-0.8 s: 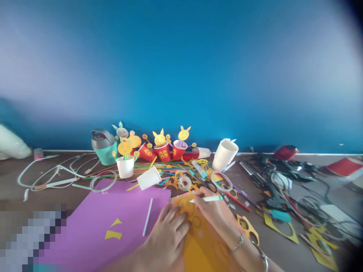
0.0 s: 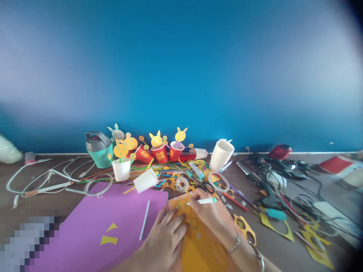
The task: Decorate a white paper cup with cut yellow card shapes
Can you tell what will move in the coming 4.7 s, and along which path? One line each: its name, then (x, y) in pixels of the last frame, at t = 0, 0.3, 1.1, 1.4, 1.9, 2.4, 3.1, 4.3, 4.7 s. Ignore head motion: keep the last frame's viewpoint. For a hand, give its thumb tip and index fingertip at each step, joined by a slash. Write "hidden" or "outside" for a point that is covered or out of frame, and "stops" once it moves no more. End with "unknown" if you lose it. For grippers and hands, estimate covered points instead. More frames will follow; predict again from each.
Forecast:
left hand: (181, 236)/(191, 226) (180, 236)/(191, 226) (174, 234)/(189, 226) (174, 234)/(189, 227) (174, 236)/(189, 227) (175, 234)/(189, 226) (174, 235)/(189, 227) (180, 235)/(190, 227) (177, 235)/(191, 227)

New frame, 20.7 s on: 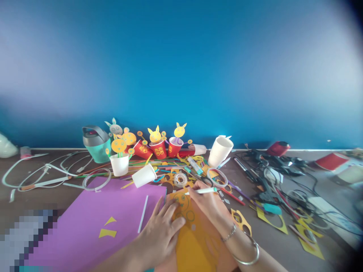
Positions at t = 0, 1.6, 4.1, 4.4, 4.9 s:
white marker with green end: (202, 191) (197, 194) (193, 195) (199, 190) (204, 191)
left hand: (175, 229)/(185, 221) (176, 232)/(186, 224) (177, 232)/(186, 226) (177, 232)/(186, 225) (182, 232)/(186, 232)
right hand: (192, 188)/(195, 196) (187, 190)/(190, 196) (185, 191)/(188, 197) (186, 185)/(191, 192) (191, 185)/(198, 192)

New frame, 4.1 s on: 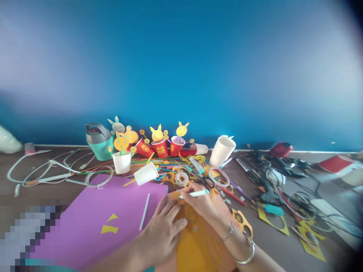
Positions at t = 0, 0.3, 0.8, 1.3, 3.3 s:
white marker with green end: (195, 194) (200, 189) (205, 191) (203, 190) (195, 199)
white straw: (145, 212) (145, 212) (150, 211) (155, 211) (163, 205)
left hand: (178, 230)/(187, 224) (178, 230)/(187, 223) (183, 230)/(186, 230) (184, 237)/(185, 240) (180, 228)/(185, 228)
right hand: (186, 190)/(189, 196) (188, 184)/(192, 191) (193, 184)/(199, 192) (192, 183)/(196, 193) (183, 197)/(190, 202)

